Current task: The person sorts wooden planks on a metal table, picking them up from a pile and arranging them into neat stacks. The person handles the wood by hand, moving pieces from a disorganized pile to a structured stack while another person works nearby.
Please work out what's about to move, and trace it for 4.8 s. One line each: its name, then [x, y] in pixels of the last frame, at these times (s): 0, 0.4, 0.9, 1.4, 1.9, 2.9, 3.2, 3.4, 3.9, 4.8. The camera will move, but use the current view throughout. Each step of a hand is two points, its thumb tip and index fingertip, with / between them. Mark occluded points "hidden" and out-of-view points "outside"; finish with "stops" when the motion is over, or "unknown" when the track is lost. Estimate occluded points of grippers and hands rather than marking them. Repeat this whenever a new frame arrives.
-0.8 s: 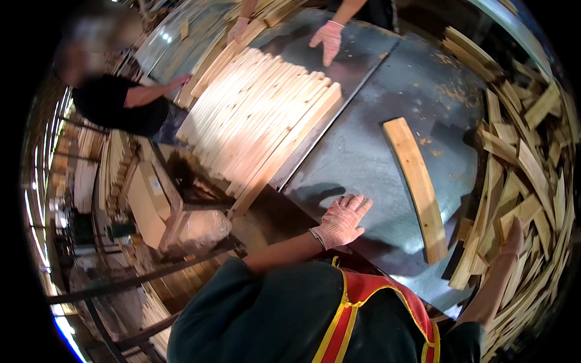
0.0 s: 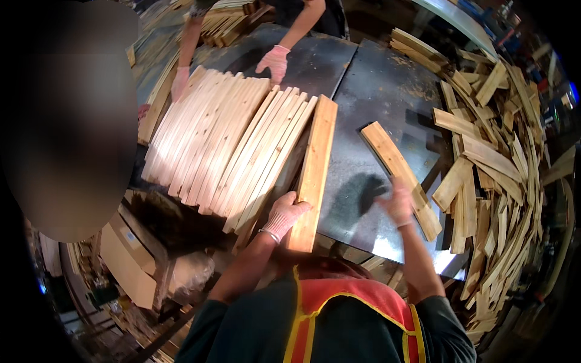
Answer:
curved wooden plank with knots: [402, 178] [362, 180] [342, 173] [332, 180] [301, 186] hidden hidden hidden hidden hidden
curved wooden plank: [315, 172] [346, 169] [327, 173] [319, 181] [302, 182] hidden hidden hidden hidden hidden
pale curved wooden plank: [491, 157] [491, 157] [492, 158] [349, 175] [286, 203] hidden hidden hidden hidden hidden
stack of pale wooden planks: [269, 156] [269, 156] [269, 156] [269, 156] [262, 163] [280, 168] [273, 172] [271, 168] [285, 127] [251, 162]
left hand: [309, 205]/[301, 204] [347, 216]/[335, 207] [318, 197]/[326, 201] [310, 200]/[314, 212] [232, 187]/[223, 192] [250, 185]/[246, 187] [247, 183]/[237, 186] [256, 153]/[259, 162] [267, 129]/[260, 120] [215, 175]/[218, 170]
right hand: [377, 198]/[390, 175] [349, 199]/[359, 192] [474, 149]/[467, 147] [323, 247]/[324, 237] [301, 191]/[303, 196] [294, 184]/[298, 188] [292, 177]/[289, 188] [305, 159]/[300, 172] [308, 136]/[304, 139] [284, 202]/[286, 185]

